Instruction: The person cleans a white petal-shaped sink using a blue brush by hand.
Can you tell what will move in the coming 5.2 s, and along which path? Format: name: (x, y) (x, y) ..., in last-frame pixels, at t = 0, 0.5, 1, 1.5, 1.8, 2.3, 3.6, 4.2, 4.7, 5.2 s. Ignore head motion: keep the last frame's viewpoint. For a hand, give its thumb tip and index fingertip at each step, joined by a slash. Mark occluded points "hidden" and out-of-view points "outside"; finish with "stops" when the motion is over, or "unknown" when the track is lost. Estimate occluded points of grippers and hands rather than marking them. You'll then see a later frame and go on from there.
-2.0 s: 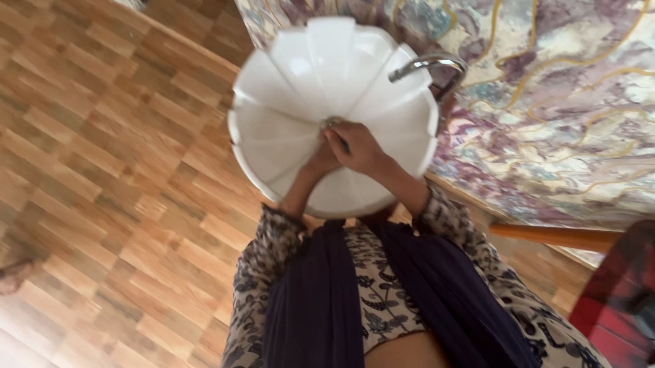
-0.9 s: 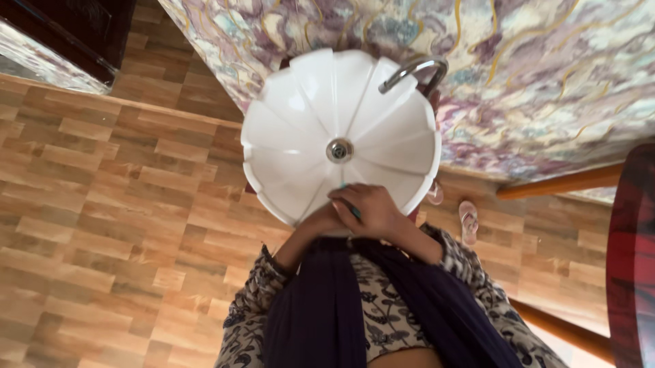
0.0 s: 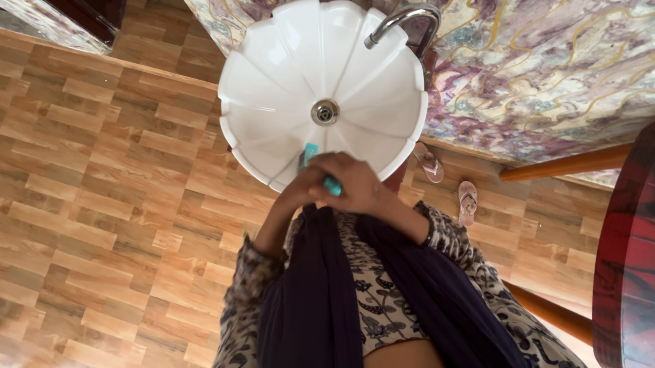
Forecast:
turquoise scrub brush: (318, 168) (306, 168) (277, 130) (263, 127) (265, 96) (258, 80) (278, 118) (252, 97) (264, 77) (262, 83)
left hand: (335, 189)/(336, 176) (314, 194)/(323, 167) (304, 149)/(310, 139) (287, 154)/(295, 139) (296, 126)/(300, 115) (291, 103)/(295, 87) (303, 147)/(306, 128) (284, 132)/(294, 118) (287, 115)/(299, 103) (279, 134)/(284, 128)
right hand: (315, 192)/(315, 163) (284, 198)/(279, 167) (252, 137)/(250, 121) (238, 142)/(237, 119) (245, 126)/(237, 100) (244, 105)/(230, 82) (242, 150)/(245, 129) (223, 121)/(221, 90) (231, 104)/(232, 69) (226, 110)/(236, 77)

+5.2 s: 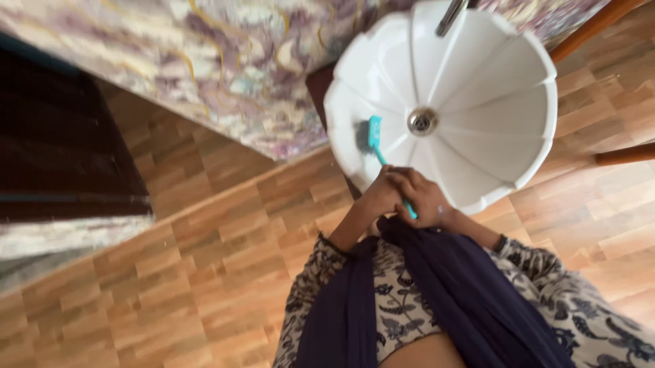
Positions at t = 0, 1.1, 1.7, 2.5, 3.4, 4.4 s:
turquoise scrub brush: (387, 168) (380, 144) (384, 140) (399, 144) (411, 125) (413, 125)
left hand: (411, 201)/(409, 194) (383, 180)/(387, 172) (382, 174)/(394, 168) (377, 177)/(389, 175) (395, 158)/(408, 152) (395, 156)/(402, 152)
right hand: (397, 204)/(391, 172) (379, 162)/(385, 135) (369, 126)/(382, 108) (357, 143)/(380, 127) (368, 137)/(392, 116) (367, 134)/(391, 118)

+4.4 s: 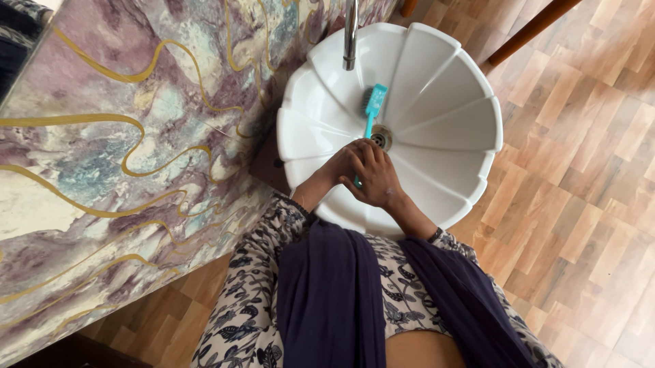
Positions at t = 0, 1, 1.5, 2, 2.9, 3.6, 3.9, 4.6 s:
turquoise scrub brush: (367, 134) (368, 136) (368, 136) (368, 134) (367, 135) (365, 182) (383, 185) (383, 167)
right hand: (341, 178)/(349, 147) (339, 184)/(348, 153) (340, 185)/(349, 154) (340, 185)/(349, 153) (339, 187)/(347, 155) (374, 206)/(359, 174) (383, 192)/(368, 176) (365, 187)/(358, 169)

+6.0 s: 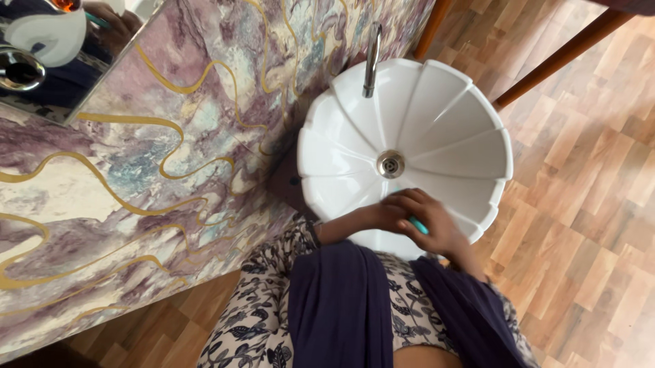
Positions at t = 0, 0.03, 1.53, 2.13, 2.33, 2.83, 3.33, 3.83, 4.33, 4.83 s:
turquoise scrub brush: (406, 210) (405, 207) (405, 192) (406, 193) (401, 206) (396, 196) (393, 185) (395, 194) (377, 194) (396, 204)
left hand: (418, 228)/(423, 222) (419, 228)/(424, 222) (405, 215)/(409, 209) (406, 216)/(409, 210) (403, 227)/(407, 217) (411, 217)/(415, 208) (396, 216)/(401, 205) (394, 220)/(396, 214) (388, 213)/(389, 209) (406, 232)/(409, 224)
right hand: (397, 222)/(387, 202) (395, 223)/(385, 202) (392, 197)/(386, 187) (394, 202)/(391, 188) (395, 214)/(389, 199) (401, 209)/(389, 194) (384, 212)/(381, 188) (386, 217)/(385, 191) (383, 234)/(389, 197) (388, 242)/(400, 201)

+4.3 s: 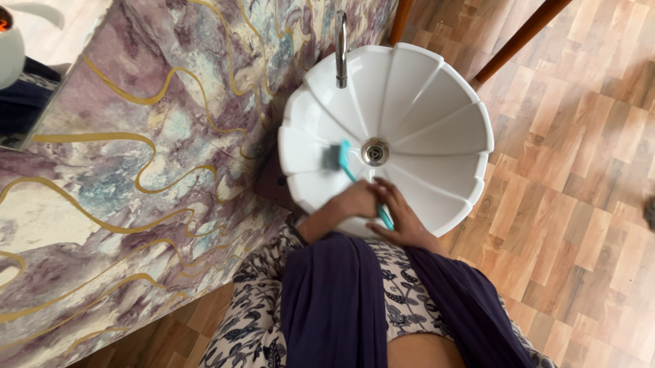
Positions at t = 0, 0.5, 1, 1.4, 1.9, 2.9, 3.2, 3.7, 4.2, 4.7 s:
turquoise scrub brush: (360, 187) (379, 195) (375, 171) (383, 181) (388, 165) (402, 191) (391, 187) (390, 174) (384, 194) (385, 177)
left hand: (376, 204)/(376, 200) (395, 220)/(397, 212) (389, 195)/(388, 189) (370, 179)/(374, 161) (364, 180)/(368, 153) (363, 185)/(365, 162) (363, 184)/(365, 161) (363, 185)/(366, 162) (365, 187)/(364, 155) (366, 165)/(367, 147)
right hand: (369, 227)/(369, 189) (374, 233)/(380, 191) (379, 208)/(378, 191) (399, 205)/(389, 194) (391, 203)/(381, 197) (415, 204)/(403, 199) (398, 213)/(384, 200) (402, 203)/(384, 187) (400, 219)/(381, 205) (397, 209)/(378, 193)

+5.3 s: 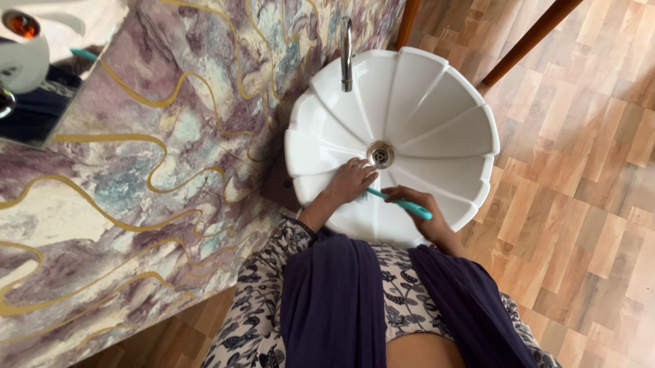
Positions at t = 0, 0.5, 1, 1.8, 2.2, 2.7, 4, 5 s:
turquoise scrub brush: (388, 197) (373, 196) (374, 187) (389, 173) (394, 168) (427, 187) (362, 189) (369, 190)
left hand: (374, 179)/(374, 170) (371, 175)/(370, 165) (374, 169)/(374, 161) (394, 197)/(396, 181) (397, 195)/(399, 179) (417, 211)/(422, 197) (375, 214)/(376, 206) (387, 205)/(395, 198)
right hand: (395, 202)/(386, 201) (393, 224)/(375, 219) (391, 203)/(385, 211) (373, 198)/(368, 177) (387, 193)/(377, 166) (399, 196)/(408, 174) (362, 219)/(357, 186) (386, 206)/(388, 173)

